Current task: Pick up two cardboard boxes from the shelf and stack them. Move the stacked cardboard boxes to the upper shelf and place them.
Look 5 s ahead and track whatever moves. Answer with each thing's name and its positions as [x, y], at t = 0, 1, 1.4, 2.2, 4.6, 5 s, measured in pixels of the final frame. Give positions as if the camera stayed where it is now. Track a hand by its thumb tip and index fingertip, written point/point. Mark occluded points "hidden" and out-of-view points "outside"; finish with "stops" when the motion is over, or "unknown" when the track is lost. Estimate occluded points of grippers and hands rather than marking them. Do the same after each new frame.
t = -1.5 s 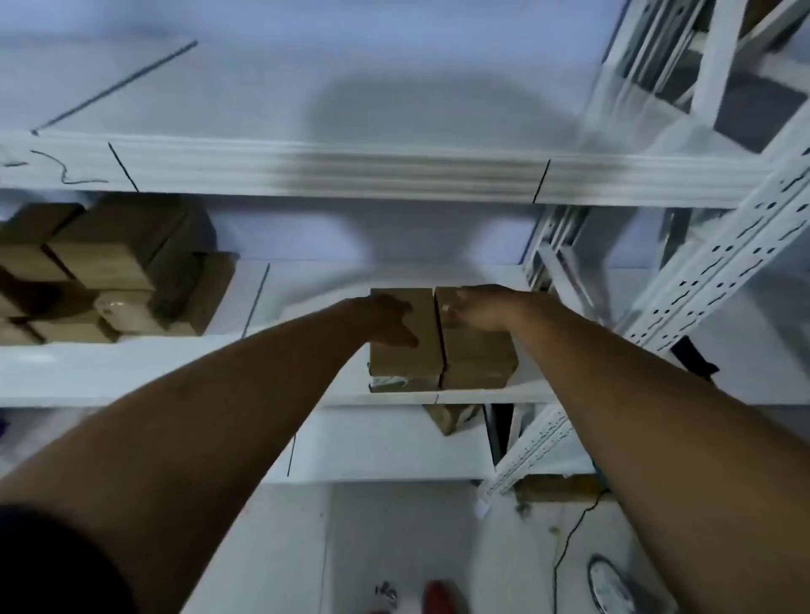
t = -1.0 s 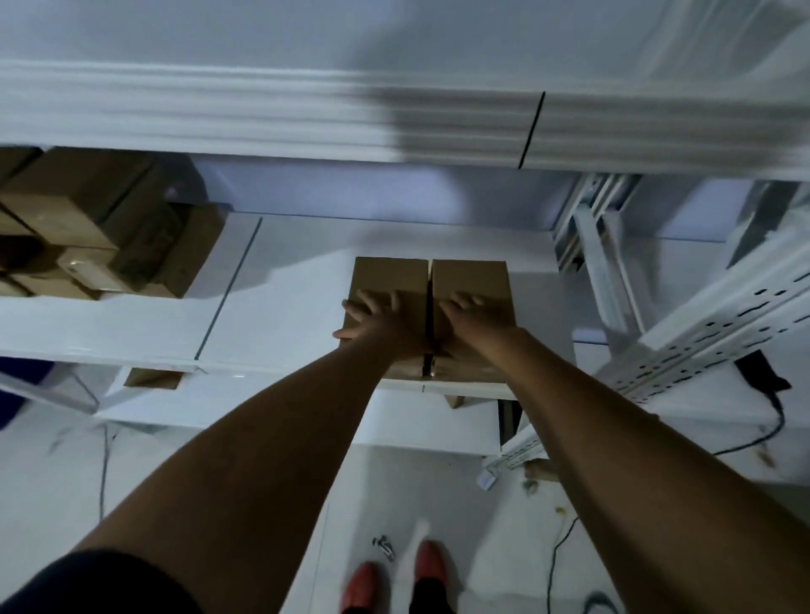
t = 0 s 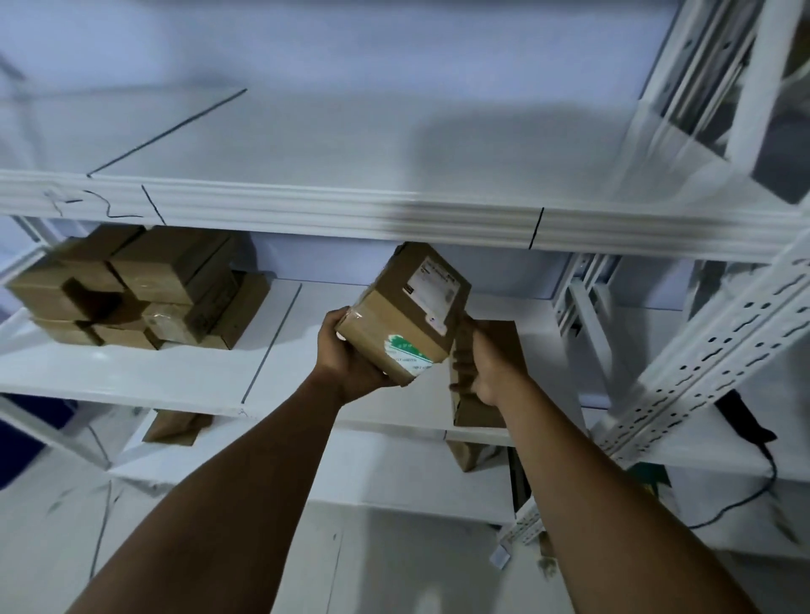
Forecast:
cardboard box with green and white tape: [405, 313] [419, 366] [434, 363] [439, 364] outside outside
left hand: [355, 314]/[396, 318] [394, 387]/[391, 367] [403, 385]/[391, 351] [413, 389]/[396, 351] outside outside
right hand: [454, 310]/[445, 336] [460, 381]/[460, 356] [471, 384]/[463, 356] [478, 384]/[472, 358] outside outside

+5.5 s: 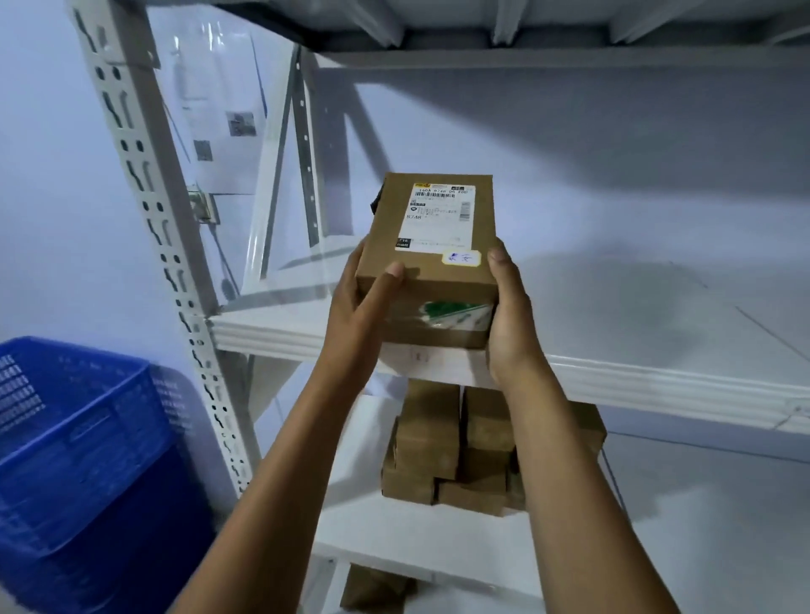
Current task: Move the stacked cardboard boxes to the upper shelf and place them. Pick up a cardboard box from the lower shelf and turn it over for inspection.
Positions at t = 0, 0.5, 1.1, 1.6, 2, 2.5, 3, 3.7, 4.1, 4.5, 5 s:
cardboard box with green and white tape: [430, 257] [458, 278] [440, 271] stops
left hand: [398, 267]/[387, 242] [400, 254]/[404, 247] [398, 307]/[356, 276] outside/[710, 465] outside outside outside outside outside outside outside
right hand: [491, 250]/[463, 242] [504, 245]/[454, 258] [551, 279]/[542, 270] outside outside outside outside outside outside outside outside

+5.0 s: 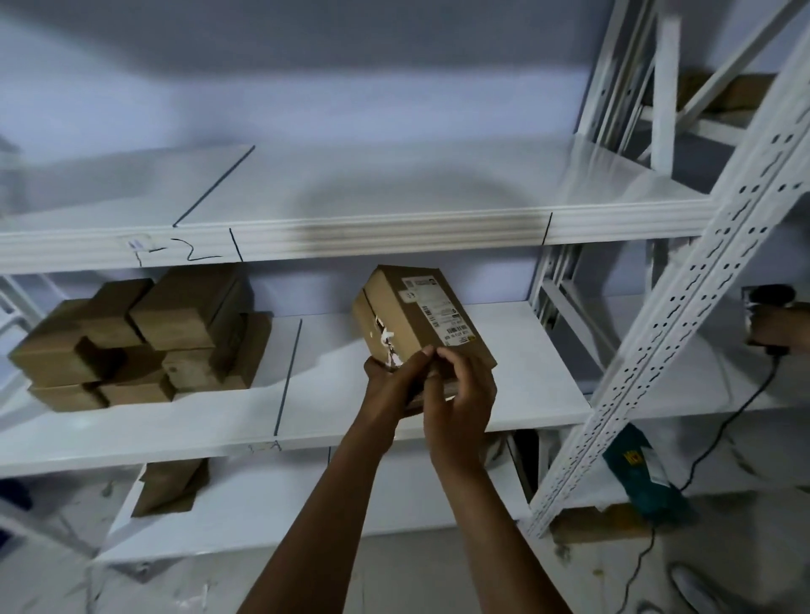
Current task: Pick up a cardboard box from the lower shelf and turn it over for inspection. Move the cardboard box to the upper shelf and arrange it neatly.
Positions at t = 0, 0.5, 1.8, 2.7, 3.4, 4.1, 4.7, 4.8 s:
cardboard box with handwritten numbers: [423, 329] [408, 346] [419, 481] [409, 341] [396, 340] [197, 194] [201, 163] [203, 177]
left hand: [436, 350]/[402, 348] [363, 376]/[372, 360] [354, 428]/[380, 412] [388, 388]/[362, 342] [350, 399]/[342, 327] [85, 262]/[97, 237] [42, 135]/[83, 139] [29, 128]/[90, 149]
right hand: [436, 371]/[434, 350] [456, 366]/[456, 353] [430, 416]/[414, 381] [453, 373]/[456, 373] [434, 394]/[441, 377] [194, 236]/[196, 229] [124, 116]/[147, 123] [116, 116]/[145, 127]

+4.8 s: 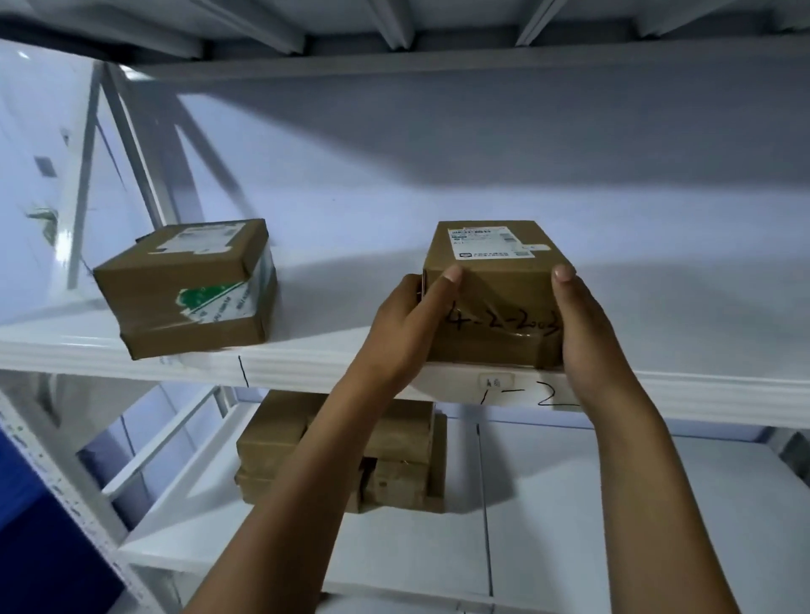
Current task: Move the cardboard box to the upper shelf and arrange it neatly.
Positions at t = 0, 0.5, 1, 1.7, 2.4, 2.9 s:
cardboard box with green and white tape: [190, 287] [190, 287] [190, 287] [190, 287] [206, 283] [172, 287]
cardboard box with handwritten numbers: [495, 294] [511, 298] [506, 298] [519, 294] stops
left hand: [454, 266]/[457, 276] [467, 271]/[464, 276] [461, 274]/[456, 280] [140, 283]/[73, 264] [108, 291]/[129, 284] [90, 301]/[82, 285]
right hand: [568, 262]/[526, 259] [575, 266]/[540, 258] [568, 272]/[561, 250] [234, 289]/[266, 247] [205, 314]/[226, 293] [212, 310]/[250, 280]

